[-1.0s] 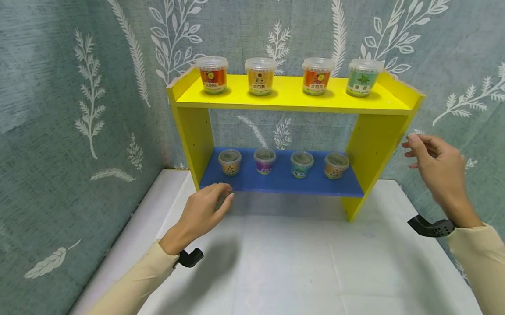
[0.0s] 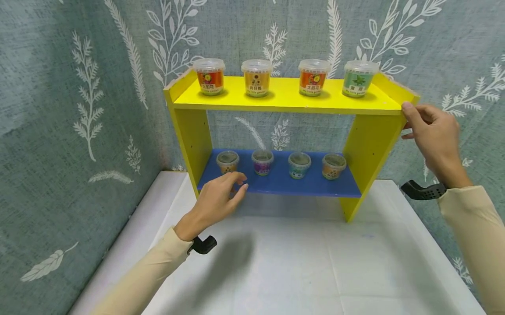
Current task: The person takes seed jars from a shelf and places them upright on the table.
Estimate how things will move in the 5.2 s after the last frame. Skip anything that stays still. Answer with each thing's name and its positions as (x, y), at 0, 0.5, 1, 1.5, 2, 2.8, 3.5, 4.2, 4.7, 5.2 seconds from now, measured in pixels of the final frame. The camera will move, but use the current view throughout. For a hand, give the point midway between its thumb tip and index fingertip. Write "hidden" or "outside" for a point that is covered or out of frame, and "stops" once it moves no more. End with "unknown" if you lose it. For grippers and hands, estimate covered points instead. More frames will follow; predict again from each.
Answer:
red-label seed jar: (209, 76) (209, 76) (209, 76) (209, 76) (209, 76) (209, 76) (209, 77) (205, 74) (203, 80) (200, 92)
left hand: (241, 184) (238, 160) (223, 121) (205, 78) (196, 55) (199, 61) (202, 67) (198, 63) (198, 68) (195, 83)

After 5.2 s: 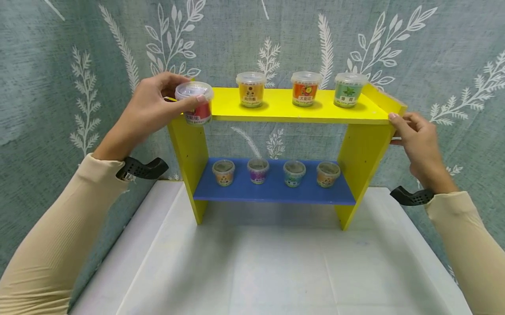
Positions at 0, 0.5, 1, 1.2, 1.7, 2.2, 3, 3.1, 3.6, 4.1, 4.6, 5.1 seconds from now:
red-label seed jar: (196, 102) (200, 117) (200, 139) (202, 150) (205, 172) (204, 191) (207, 214) (206, 217) (208, 230) (209, 235) (213, 241) (211, 242)
left hand: (191, 93) (195, 109) (196, 132) (196, 143) (199, 166) (198, 187) (203, 210) (203, 213) (204, 224) (206, 231) (210, 236) (209, 238)

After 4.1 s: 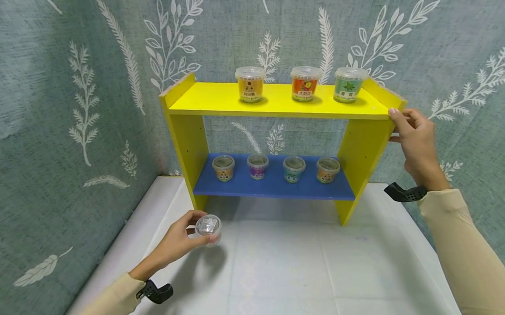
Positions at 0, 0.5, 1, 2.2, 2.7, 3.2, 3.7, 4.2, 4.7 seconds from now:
red-label seed jar: (208, 229) (212, 236) stops
left hand: (206, 225) (210, 231) (209, 233) (208, 229) (200, 211) (202, 198) (213, 175) (214, 143) (220, 113)

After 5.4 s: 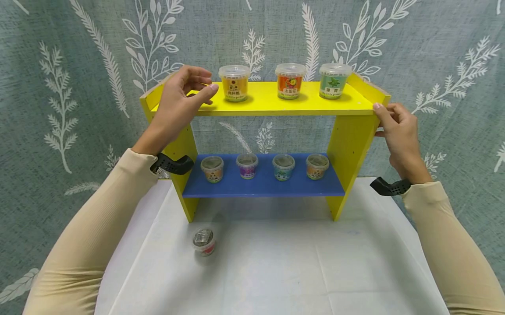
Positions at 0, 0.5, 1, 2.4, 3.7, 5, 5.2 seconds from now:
yellow-label seed jar: (234, 83) (234, 83) (235, 83) (233, 84) (234, 103) (238, 160) (238, 167)
left hand: (209, 82) (215, 73) (224, 70) (228, 72) (226, 92) (231, 151) (231, 158)

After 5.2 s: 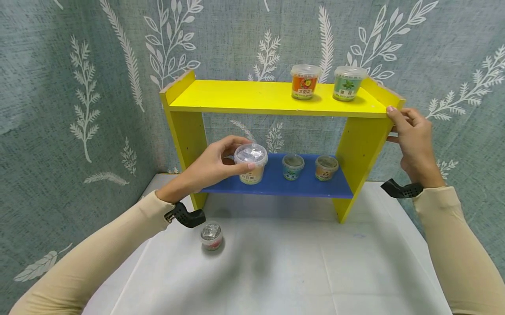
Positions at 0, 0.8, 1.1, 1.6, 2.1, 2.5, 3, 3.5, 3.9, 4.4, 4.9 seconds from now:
yellow-label seed jar: (251, 164) (251, 179) (248, 187) (245, 197) (244, 208) (242, 219) (242, 228) (245, 232) (247, 233) stops
left hand: (245, 154) (245, 173) (243, 181) (240, 193) (238, 205) (237, 216) (237, 225) (240, 230) (242, 232) stops

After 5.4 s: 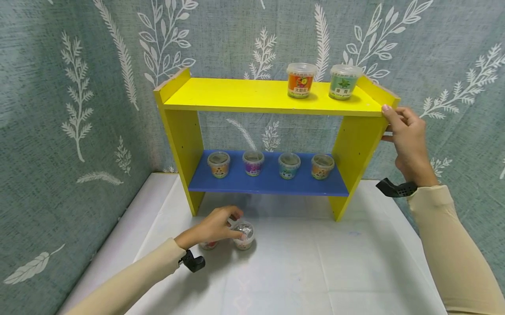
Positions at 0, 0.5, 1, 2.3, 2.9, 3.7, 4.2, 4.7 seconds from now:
red-label seed jar: (300, 80) (300, 80) (300, 80) (300, 80) (300, 80) (300, 80) (296, 81) (289, 80)
left hand: (238, 225) (238, 198) (244, 174) (276, 89) (287, 70) (296, 71) (294, 69) (286, 70)

